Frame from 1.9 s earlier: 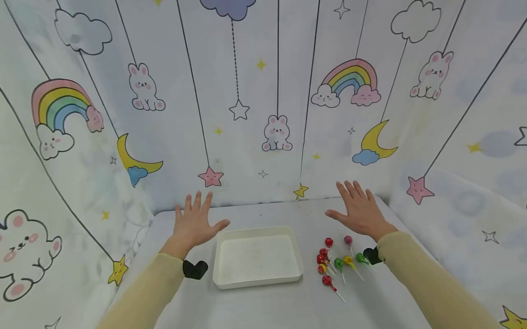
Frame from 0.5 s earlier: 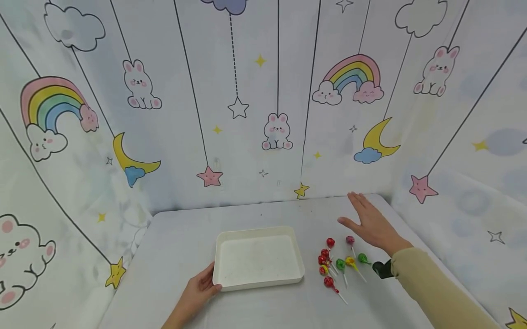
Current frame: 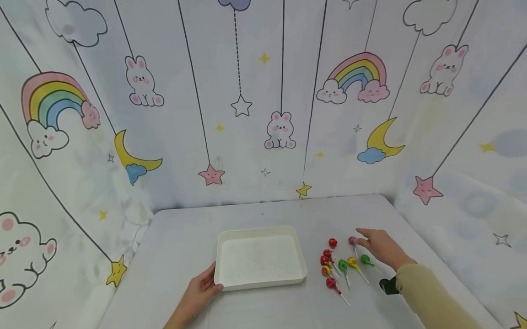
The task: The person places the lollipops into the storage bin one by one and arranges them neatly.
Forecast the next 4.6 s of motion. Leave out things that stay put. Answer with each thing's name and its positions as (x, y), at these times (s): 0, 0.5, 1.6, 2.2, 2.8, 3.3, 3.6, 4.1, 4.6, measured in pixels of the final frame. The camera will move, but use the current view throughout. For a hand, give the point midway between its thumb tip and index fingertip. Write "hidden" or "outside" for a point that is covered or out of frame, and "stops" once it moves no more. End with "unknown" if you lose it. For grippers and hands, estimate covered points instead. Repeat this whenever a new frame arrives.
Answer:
green lollipop: (366, 260) (366, 260) (366, 252) (314, 235) (245, 238) (231, 243) (230, 243) stops
right hand: (358, 239) (368, 257) (366, 251) (315, 234) (247, 237) (230, 241) stops

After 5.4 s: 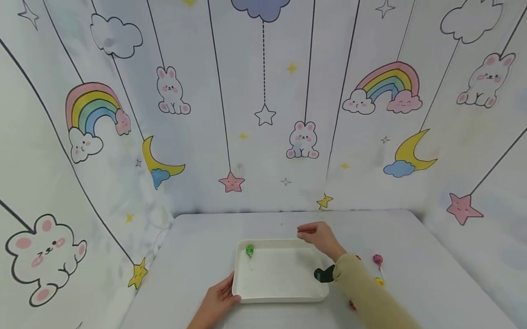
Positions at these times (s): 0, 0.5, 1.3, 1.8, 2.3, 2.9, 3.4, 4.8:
pink lollipop: (378, 260) (378, 260) (378, 260) (377, 258) (378, 251) (329, 232) (280, 245) (263, 253)
right hand: (300, 234) (361, 240) (380, 254) (378, 258) (378, 249) (329, 232) (279, 246) (262, 255)

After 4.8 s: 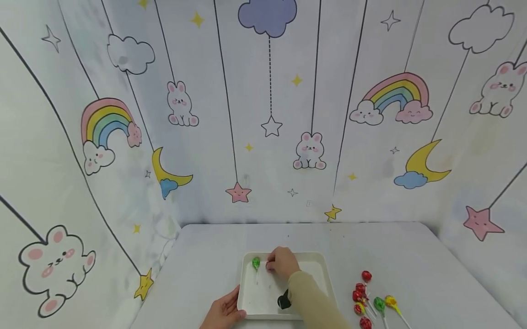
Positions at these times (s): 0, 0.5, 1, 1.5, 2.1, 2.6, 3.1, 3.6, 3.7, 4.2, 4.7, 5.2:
red lollipop: (366, 275) (366, 275) (366, 275) (366, 275) (366, 275) (366, 275) (368, 276) (371, 270) (372, 267) (364, 256) (324, 250) (289, 261)
right hand: (268, 267) (268, 266) (269, 264) (296, 247) (366, 254) (367, 275) (368, 279) (372, 272) (373, 268) (364, 256) (324, 252) (289, 263)

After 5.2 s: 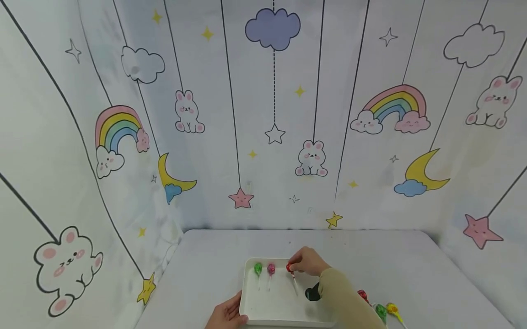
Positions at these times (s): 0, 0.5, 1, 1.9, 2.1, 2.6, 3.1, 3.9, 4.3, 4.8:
red lollipop: (291, 267) (281, 271) stops
right hand: (291, 269) (281, 274) (281, 272) (283, 266) (286, 262) (321, 253) (381, 272) (391, 307) stops

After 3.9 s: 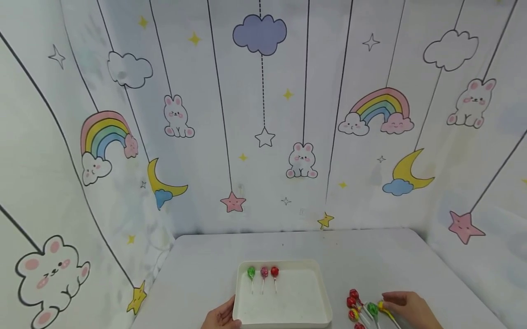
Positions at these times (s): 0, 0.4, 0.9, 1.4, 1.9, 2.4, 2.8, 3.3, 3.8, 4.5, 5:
yellow lollipop: (383, 306) (382, 306) (382, 306) (385, 299) (351, 269) (299, 260) (285, 270) stops
right hand: (383, 304) (382, 306) (382, 308) (384, 301) (353, 270) (300, 262) (286, 270) (284, 273) (285, 273) (287, 271) (294, 266)

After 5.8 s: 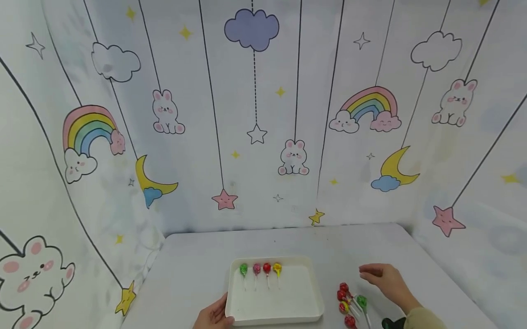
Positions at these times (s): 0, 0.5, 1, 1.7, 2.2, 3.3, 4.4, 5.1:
green lollipop: (361, 302) (361, 302) (361, 299) (363, 289) (338, 261) (287, 268) stops
right hand: (361, 275) (363, 301) (361, 302) (363, 291) (339, 263) (288, 269) stops

